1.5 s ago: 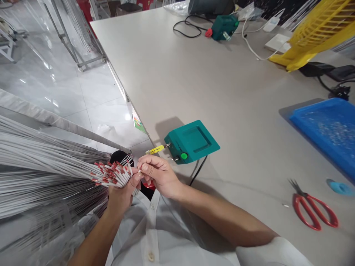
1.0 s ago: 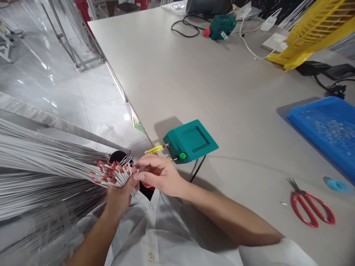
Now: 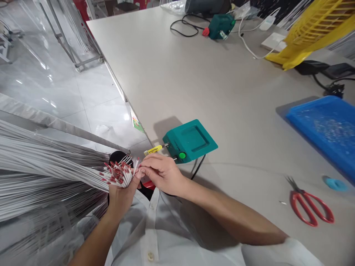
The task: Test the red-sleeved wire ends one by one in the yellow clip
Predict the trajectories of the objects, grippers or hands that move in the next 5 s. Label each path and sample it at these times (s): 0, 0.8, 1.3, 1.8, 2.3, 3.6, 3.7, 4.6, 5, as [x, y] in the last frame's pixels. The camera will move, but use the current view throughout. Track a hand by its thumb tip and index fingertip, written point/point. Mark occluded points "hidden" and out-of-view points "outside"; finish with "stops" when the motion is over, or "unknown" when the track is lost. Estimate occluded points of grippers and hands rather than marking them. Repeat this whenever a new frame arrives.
bundle of white wires with red-sleeved ends: [119, 175] [127, 174] [128, 164] [126, 165] [123, 170] [123, 170] [125, 169] [127, 158] [129, 158]
left hand: [141, 172]/[141, 179] [145, 175]/[141, 185] [145, 163]/[142, 153] [146, 162]/[142, 153] [143, 167]/[139, 157] [142, 166]/[139, 158] [144, 166]/[141, 158] [145, 158]/[141, 150] [147, 159]/[143, 151]
right hand: [143, 168]/[140, 172] [146, 171]/[144, 175] [163, 152]/[154, 145] [148, 157]/[149, 154] [150, 156]/[154, 160] [150, 160]/[152, 160] [148, 163]/[148, 159] [158, 153]/[161, 148] [158, 151]/[161, 148]

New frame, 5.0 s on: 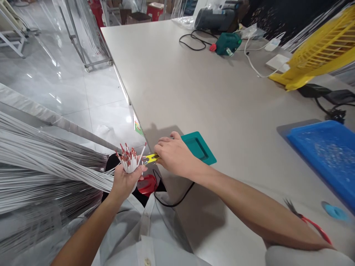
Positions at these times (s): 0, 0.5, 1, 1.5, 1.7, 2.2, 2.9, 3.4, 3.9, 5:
bundle of white wires with red-sleeved ends: [128, 163] [129, 164] [119, 167] [115, 173] [117, 175] [118, 176] [128, 166] [132, 164] [122, 167] [114, 173]
yellow test clip: [151, 158] [152, 159] [152, 159] [146, 159] [147, 160] [148, 163] [151, 160] [152, 159] [150, 160] [144, 163]
left hand: [145, 166]/[143, 157] [146, 168]/[142, 157] [138, 167]/[135, 158] [136, 177]/[136, 161] [137, 175]/[137, 163] [137, 175]/[133, 162] [142, 167]/[141, 158] [144, 166]/[144, 157] [137, 168]/[135, 163] [132, 174]/[130, 172]
right hand: [157, 158]/[161, 156] [158, 164]/[157, 152] [148, 170]/[148, 151] [143, 174]/[136, 174] [144, 173]/[137, 173] [144, 168]/[141, 161] [157, 160]/[155, 155] [157, 163]/[156, 153] [151, 172]/[150, 152] [150, 163]/[143, 161]

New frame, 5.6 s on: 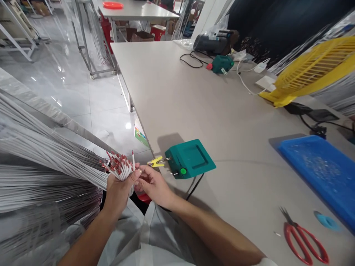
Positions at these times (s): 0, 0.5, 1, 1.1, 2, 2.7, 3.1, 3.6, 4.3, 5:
bundle of white wires with red-sleeved ends: [120, 168] [118, 164] [112, 165] [116, 168] [124, 178] [124, 185] [111, 177] [113, 177] [115, 176] [118, 175]
left hand: [138, 171]/[137, 164] [137, 167]/[137, 165] [132, 167]/[133, 163] [135, 169]/[135, 174] [141, 178]/[138, 177] [141, 191]/[139, 189] [133, 185]/[131, 184] [135, 184]/[131, 181] [136, 181]/[133, 179] [137, 179]/[135, 178]
right hand: [133, 180]/[133, 175] [136, 178]/[134, 181] [136, 187]/[134, 190] [135, 190]/[132, 193] [146, 172]/[141, 178] [144, 189]/[142, 194] [137, 180]/[137, 183] [141, 176]/[136, 177] [140, 174]/[138, 177] [151, 171]/[145, 169]

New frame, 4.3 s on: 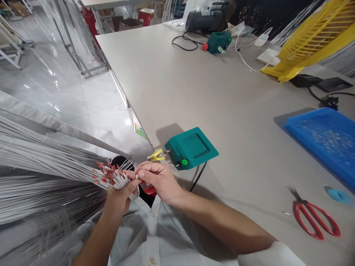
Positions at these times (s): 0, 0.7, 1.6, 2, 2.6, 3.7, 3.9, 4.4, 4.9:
bundle of white wires with red-sleeved ends: [114, 177] [118, 175] [118, 174] [121, 175] [119, 174] [124, 175] [123, 176] [123, 178] [123, 182]
left hand: [136, 179]/[134, 177] [138, 176]/[136, 175] [139, 178]/[137, 178] [141, 180]/[138, 178] [139, 180]/[136, 178] [142, 180]/[137, 178] [141, 181]/[136, 178] [142, 183]/[137, 180] [144, 183]/[141, 181]
right hand: [138, 172]/[137, 175] [150, 167]/[144, 165] [152, 167]/[147, 165] [139, 179]/[141, 174] [152, 166]/[149, 164] [142, 177]/[144, 178] [145, 175]/[148, 178] [142, 183]/[141, 178] [149, 180]/[150, 185]

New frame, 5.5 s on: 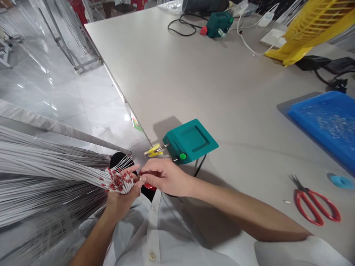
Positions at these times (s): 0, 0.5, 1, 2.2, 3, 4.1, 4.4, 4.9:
bundle of white wires with red-sleeved ends: [119, 182] [121, 182] [121, 173] [134, 161] [119, 166] [113, 162] [119, 161] [127, 162]
left hand: [142, 181]/[138, 167] [143, 181]/[141, 171] [142, 173]/[137, 162] [148, 161]/[144, 151] [139, 165]/[135, 170] [131, 164]/[128, 160] [134, 164]/[130, 163] [137, 171]/[139, 167]
right hand: [145, 176]/[143, 180] [151, 168]/[149, 173] [156, 160]/[153, 157] [160, 155]/[158, 146] [151, 167]/[144, 164] [140, 180]/[135, 172] [124, 186]/[126, 190] [128, 177]/[128, 190]

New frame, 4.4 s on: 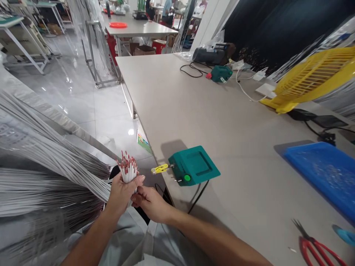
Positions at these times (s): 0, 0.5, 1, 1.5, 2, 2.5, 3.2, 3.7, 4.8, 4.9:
bundle of white wires with red-sleeved ends: [128, 171] [134, 173] [118, 168] [130, 175] [133, 180] [128, 179] [115, 181] [121, 180] [126, 182] [128, 183]
left hand: [142, 176]/[138, 175] [143, 183]/[144, 181] [136, 174]/[137, 179] [144, 182]/[145, 183] [145, 184]/[144, 182] [143, 183]/[143, 185] [139, 190]/[138, 190] [141, 187]/[140, 186] [145, 187]/[145, 185] [145, 188]/[146, 188]
right hand: [130, 196]/[129, 201] [134, 188]/[131, 201] [140, 184]/[136, 193] [140, 192]/[136, 198] [147, 180]/[146, 184] [153, 177]/[150, 179] [145, 185]/[143, 186] [146, 181]/[146, 185] [144, 181]/[143, 187] [145, 180]/[143, 189]

